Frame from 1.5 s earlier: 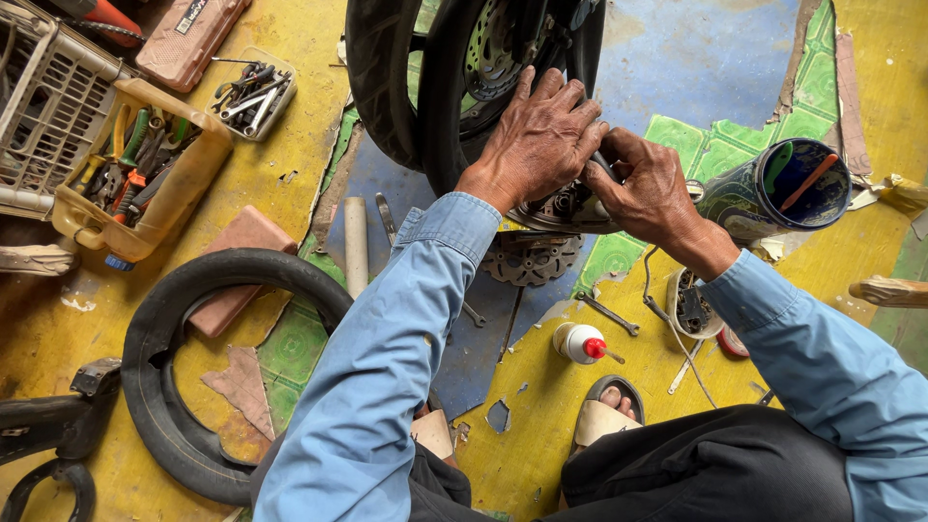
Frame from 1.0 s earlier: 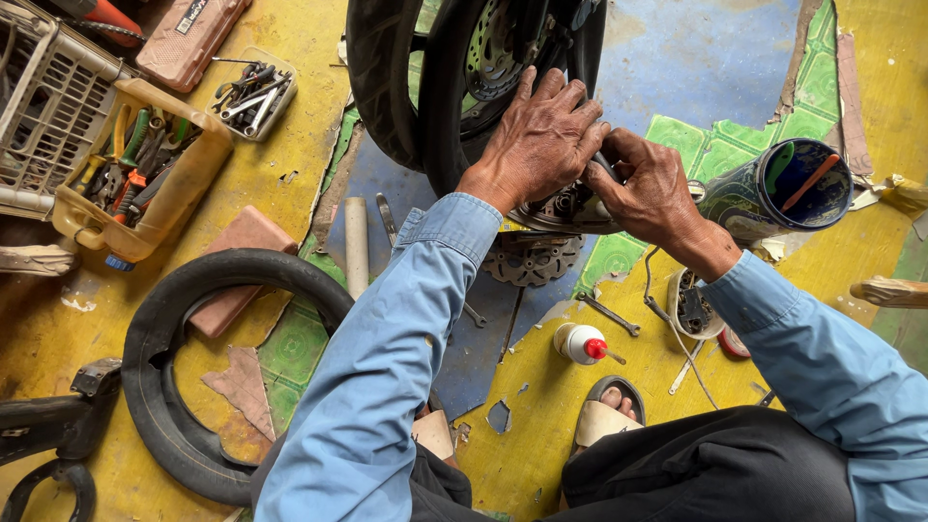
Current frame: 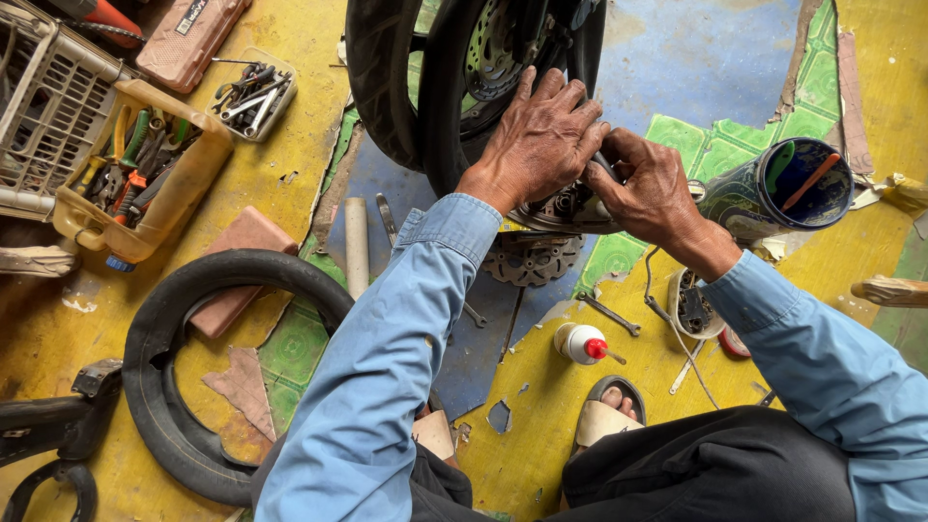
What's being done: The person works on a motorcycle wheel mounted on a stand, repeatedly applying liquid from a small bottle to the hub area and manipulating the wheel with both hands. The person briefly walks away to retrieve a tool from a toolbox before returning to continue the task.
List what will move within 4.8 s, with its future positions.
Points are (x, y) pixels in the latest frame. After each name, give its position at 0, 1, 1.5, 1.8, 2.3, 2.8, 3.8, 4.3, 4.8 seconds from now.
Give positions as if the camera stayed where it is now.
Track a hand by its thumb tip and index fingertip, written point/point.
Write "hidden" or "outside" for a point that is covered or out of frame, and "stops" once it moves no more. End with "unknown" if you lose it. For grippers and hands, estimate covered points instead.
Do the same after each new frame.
small white squeeze bottle with red cap: (579, 342) (579, 342) (579, 342) (579, 331) (594, 314) (595, 312) (595, 306) (592, 311) (585, 313)
right hand: (588, 165)/(593, 153) (643, 216)/(637, 219) (580, 380)/(568, 314) (567, 357)/(569, 304) (585, 331)/(589, 308) (586, 325)/(587, 307) (588, 307)/(592, 312) (584, 324)/(588, 305) (579, 342)/(583, 297)

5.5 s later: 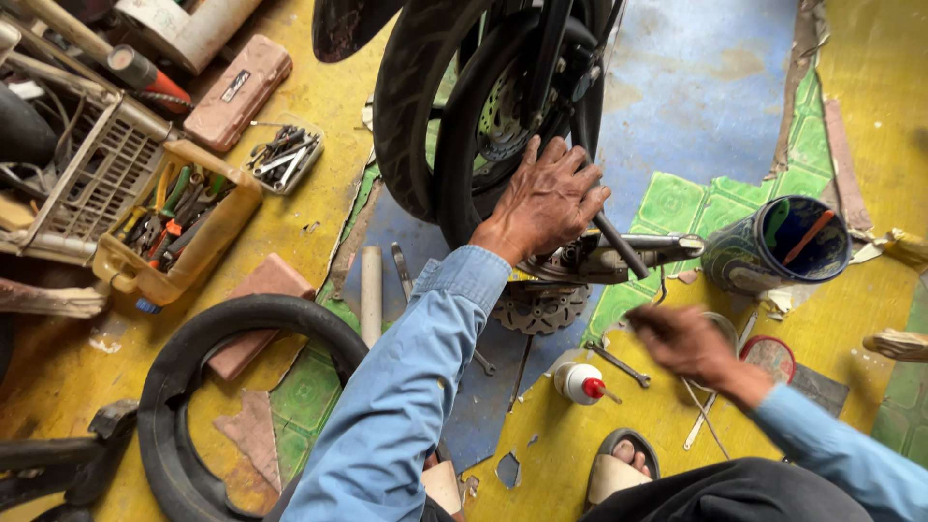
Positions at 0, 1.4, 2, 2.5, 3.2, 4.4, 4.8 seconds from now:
left hand: (603, 196)/(596, 177) (590, 179)/(592, 155) (605, 180)/(601, 152) (603, 168)/(590, 167) (593, 175)/(587, 166) (623, 233)/(589, 152) (621, 239)/(591, 159)
right hand: (635, 331)/(619, 313) (582, 205)/(584, 190) (585, 206)/(589, 193) (595, 213)/(598, 190) (584, 215)/(592, 191) (647, 314)/(637, 302) (568, 417)/(564, 352)

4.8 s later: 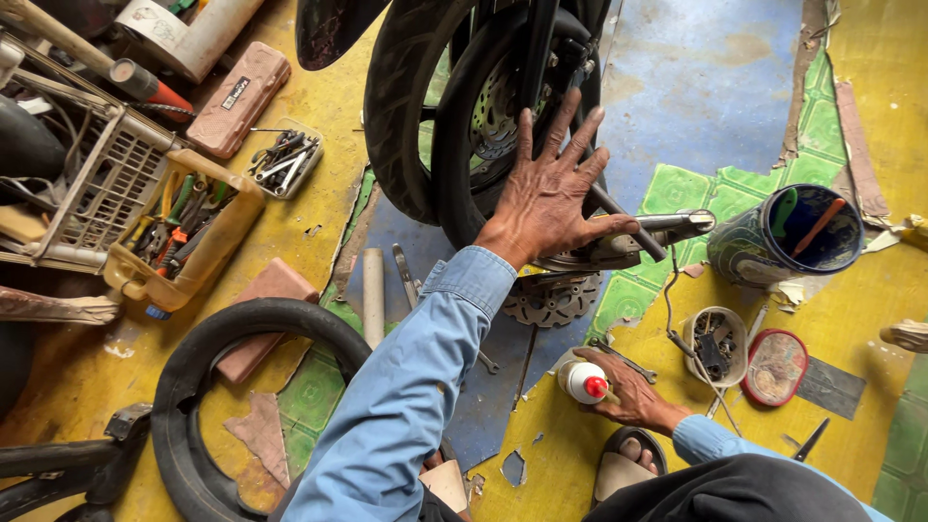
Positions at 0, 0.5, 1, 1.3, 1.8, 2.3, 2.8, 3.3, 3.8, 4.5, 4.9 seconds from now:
small white squeeze bottle with red cap: (583, 381) (600, 356) (611, 349) (608, 349) (608, 348) (610, 348) (608, 348) (608, 353) (602, 378) stops
left hand: (633, 233)/(602, 152) (639, 233)/(608, 152) (644, 230)/(613, 148) (643, 232)/(614, 149) (644, 230)/(613, 149) (644, 229)/(614, 146) (647, 227)/(616, 145) (650, 228)/(618, 143) (647, 227)/(616, 144) (646, 228)/(614, 143) (607, 225)/(610, 145)
right hand: (581, 410)/(577, 346) (590, 379)/(597, 338) (600, 368)/(616, 342) (598, 362)/(612, 348) (598, 357)/(608, 354) (599, 352)/(610, 354) (600, 352)/(607, 353) (598, 375)/(609, 348) (600, 403)/(595, 357) (683, 283)/(677, 282) (596, 184)/(603, 185)

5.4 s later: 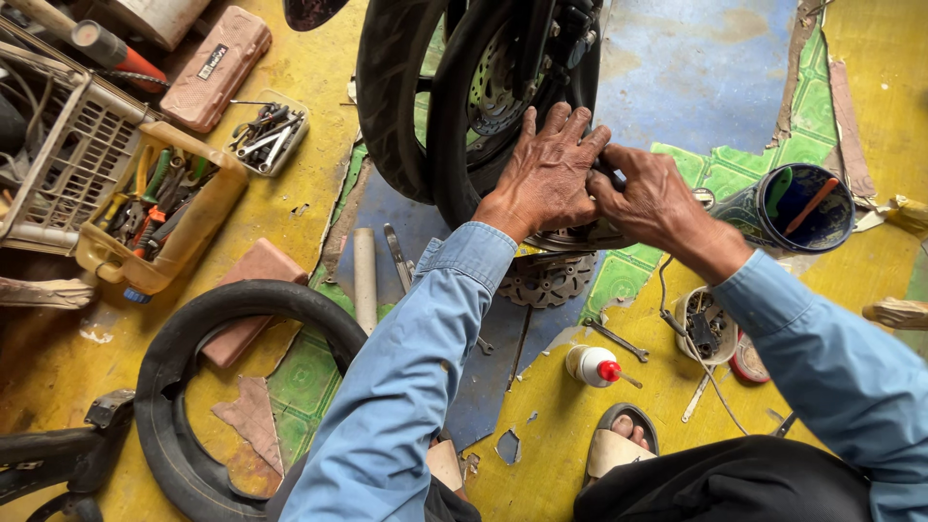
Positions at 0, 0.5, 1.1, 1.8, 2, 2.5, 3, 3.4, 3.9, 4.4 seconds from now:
right hand: (597, 172)/(600, 181) (591, 170)/(597, 159) (588, 172)/(594, 159) (586, 173)/(593, 159) (585, 172)/(594, 160) (586, 172)/(591, 158) stops

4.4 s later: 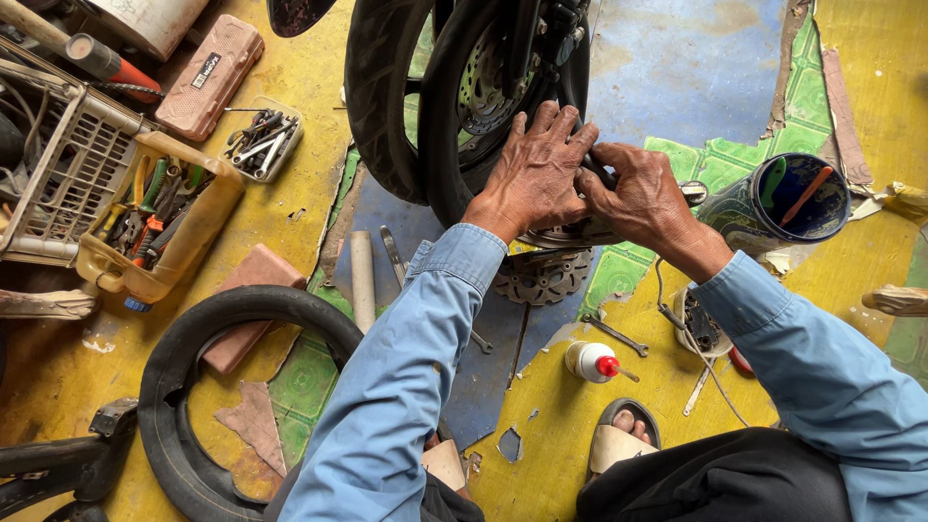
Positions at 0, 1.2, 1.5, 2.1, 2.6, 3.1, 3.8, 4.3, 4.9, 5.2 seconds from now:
small white squeeze bottle with red cap: (590, 360) (590, 360) (590, 360) (590, 360) (590, 360) (596, 342) (620, 322) stops
left hand: (572, 200)/(592, 126) (568, 198)/(587, 127) (568, 197)/(587, 125) (628, 214)/(593, 122) (627, 220)/(591, 135) (623, 217)/(586, 130) (632, 212)/(598, 124) stops
right hand: (580, 172)/(582, 157) (580, 172)/(583, 161) (577, 171)/(580, 160) (663, 158)/(653, 166) (589, 410)/(595, 344) (580, 371)/(589, 323) (603, 337)/(622, 326) (607, 332)/(624, 329) (605, 335)/(623, 322) (606, 344)/(613, 317)

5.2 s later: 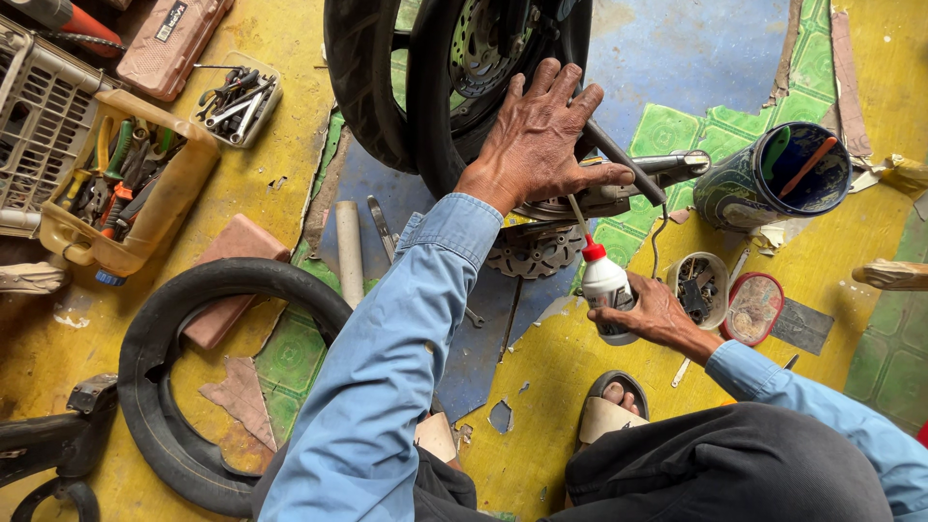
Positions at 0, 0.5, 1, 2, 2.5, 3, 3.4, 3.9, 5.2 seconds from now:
small white squeeze bottle with red cap: (609, 297) (575, 340) stops
left hand: (627, 182)/(595, 87) (626, 183)/(590, 91) (626, 183)/(590, 93) (578, 174)/(593, 95) (580, 174)/(578, 104) (582, 175)/(578, 101) stops
right hand: (596, 318)/(603, 290) (575, 367)/(561, 316) (701, 206)/(687, 212) (584, 139)/(589, 126) (574, 138)/(581, 136) stops

